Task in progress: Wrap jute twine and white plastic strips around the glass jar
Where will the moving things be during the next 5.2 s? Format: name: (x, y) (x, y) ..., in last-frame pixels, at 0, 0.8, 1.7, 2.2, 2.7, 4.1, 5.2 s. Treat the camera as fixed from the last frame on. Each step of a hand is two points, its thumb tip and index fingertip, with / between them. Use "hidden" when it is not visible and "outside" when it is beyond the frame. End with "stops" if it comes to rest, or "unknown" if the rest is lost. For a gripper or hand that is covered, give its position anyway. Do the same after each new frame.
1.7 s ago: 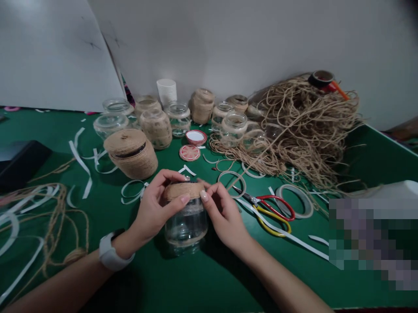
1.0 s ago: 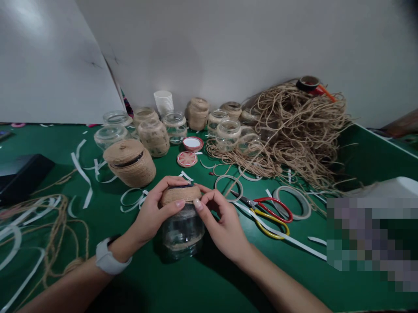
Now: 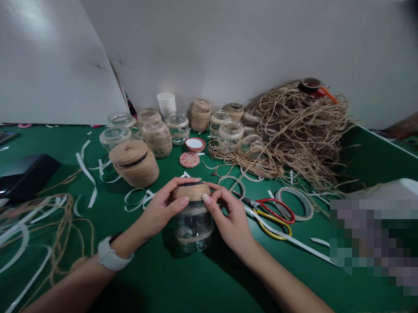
left hand: (195, 198)/(197, 183) (197, 200)/(194, 185) (192, 202)/(195, 186) (193, 205)/(192, 189) (196, 208)/(196, 188) (193, 206)/(193, 189) (196, 208)/(190, 191)
right hand: (205, 196)/(210, 208) (201, 200)/(209, 211) (205, 197)/(218, 215) (204, 199)/(211, 221) (203, 202)/(216, 222) (206, 203)/(209, 222) (205, 198)/(209, 220)

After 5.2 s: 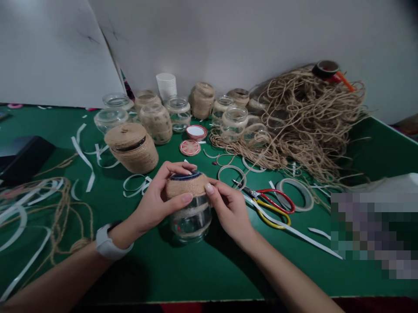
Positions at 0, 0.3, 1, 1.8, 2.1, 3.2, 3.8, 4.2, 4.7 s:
strand of jute twine: (215, 186) (214, 187) (203, 195) (210, 189) (216, 185) (212, 188) (215, 188) (214, 186) (212, 189)
left hand: (195, 195)/(189, 178) (196, 198)/(198, 176) (186, 190)/(191, 174) (195, 204)/(196, 177) (193, 194)/(193, 170) (188, 195)/(190, 175) (196, 201)/(190, 171) (190, 194)/(194, 172) (190, 195)/(189, 177)
right hand: (205, 186)/(208, 207) (206, 188)/(206, 207) (202, 197)/(207, 198) (204, 191)/(209, 201) (210, 188)/(212, 196) (207, 191)/(210, 201) (209, 191)/(211, 199) (210, 189)/(211, 194) (205, 191)/(207, 198)

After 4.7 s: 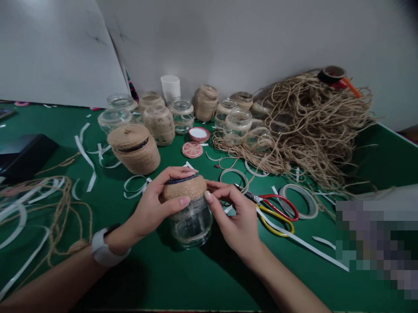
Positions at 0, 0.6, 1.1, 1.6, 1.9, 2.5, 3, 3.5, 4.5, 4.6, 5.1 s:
glass jar partly wrapped in twine: (189, 210) (183, 216) (179, 215) (192, 208) (190, 212) (188, 215) (185, 214) (184, 213) (186, 216) stops
strand of jute twine: (214, 193) (208, 195) (206, 194) (215, 190) (211, 195) stops
left hand: (192, 198)/(191, 179) (197, 197)/(198, 181) (189, 191)/(192, 178) (194, 190)/(199, 175) (198, 192)/(200, 176) (200, 199)/(198, 180) (191, 191)/(194, 178) (192, 192)/(192, 175) (193, 193)/(197, 179) stops
right hand: (208, 195)/(209, 202) (204, 199)/(205, 205) (202, 196)/(202, 202) (206, 192)/(209, 202) (205, 199)/(210, 208) (206, 198)/(210, 207) (203, 196)/(211, 210) (204, 198)/(207, 207) (201, 193)/(210, 209) (202, 192)/(209, 209) (201, 195)/(212, 212)

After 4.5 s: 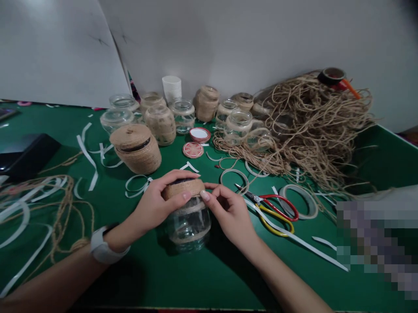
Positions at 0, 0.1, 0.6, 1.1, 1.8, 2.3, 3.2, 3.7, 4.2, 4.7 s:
left hand: (194, 193)/(198, 179) (194, 192)/(198, 179) (195, 191)/(198, 179) (197, 194)/(197, 179) (196, 192)/(199, 177) (199, 199)/(200, 179) (190, 201)/(194, 182) (195, 204)/(199, 176) (193, 191)/(200, 173) (197, 204)/(201, 175)
right hand: (202, 193)/(210, 209) (203, 192)/(210, 208) (202, 195)/(212, 212) (202, 194)/(211, 212) (202, 195)/(217, 215) (204, 195)/(209, 212) (206, 197)/(206, 209) (212, 192)/(218, 208) (211, 194)/(211, 203) (210, 193)/(213, 209)

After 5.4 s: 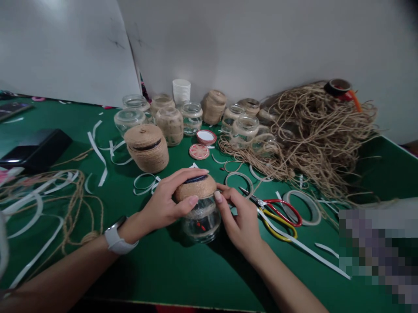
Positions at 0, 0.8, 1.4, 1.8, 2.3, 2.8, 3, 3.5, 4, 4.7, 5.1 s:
glass jar partly wrapped in twine: (199, 209) (199, 211) (197, 217) (201, 213) (199, 210) (202, 210) (198, 215) stops
left hand: (200, 197)/(208, 175) (206, 211)/(211, 173) (205, 205)/(212, 181) (207, 207)/(213, 179) (204, 196)/(208, 174) (209, 207)/(213, 175) (206, 200)/(213, 178) (205, 201)/(213, 182) (204, 207)/(210, 182) stops
right hand: (218, 196)/(216, 208) (216, 199)/(218, 214) (216, 201)/(212, 208) (217, 200)/(220, 217) (215, 197)/(219, 214) (216, 197)/(223, 218) (215, 200)/(221, 219) (215, 200)/(224, 220) (217, 201)/(220, 217) (222, 198)/(221, 211) (217, 194)/(217, 210)

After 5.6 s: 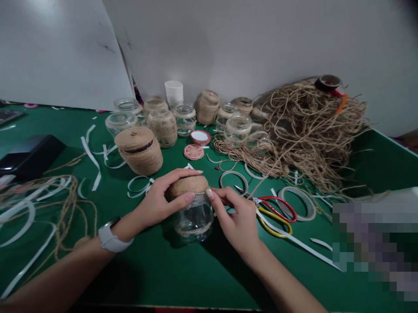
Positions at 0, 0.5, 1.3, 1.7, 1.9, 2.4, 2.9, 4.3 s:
left hand: (196, 196)/(200, 175) (197, 196)/(200, 180) (194, 190)/(199, 178) (196, 193)/(198, 178) (193, 192)/(197, 177) (194, 187)/(200, 174) (195, 191)/(197, 178) (193, 194)/(199, 178)
right hand: (211, 194)/(207, 202) (211, 192)/(206, 198) (206, 191)/(212, 205) (206, 193)/(207, 202) (205, 189)/(209, 202) (209, 187)/(213, 196) (207, 190)/(210, 201) (204, 196)/(211, 211)

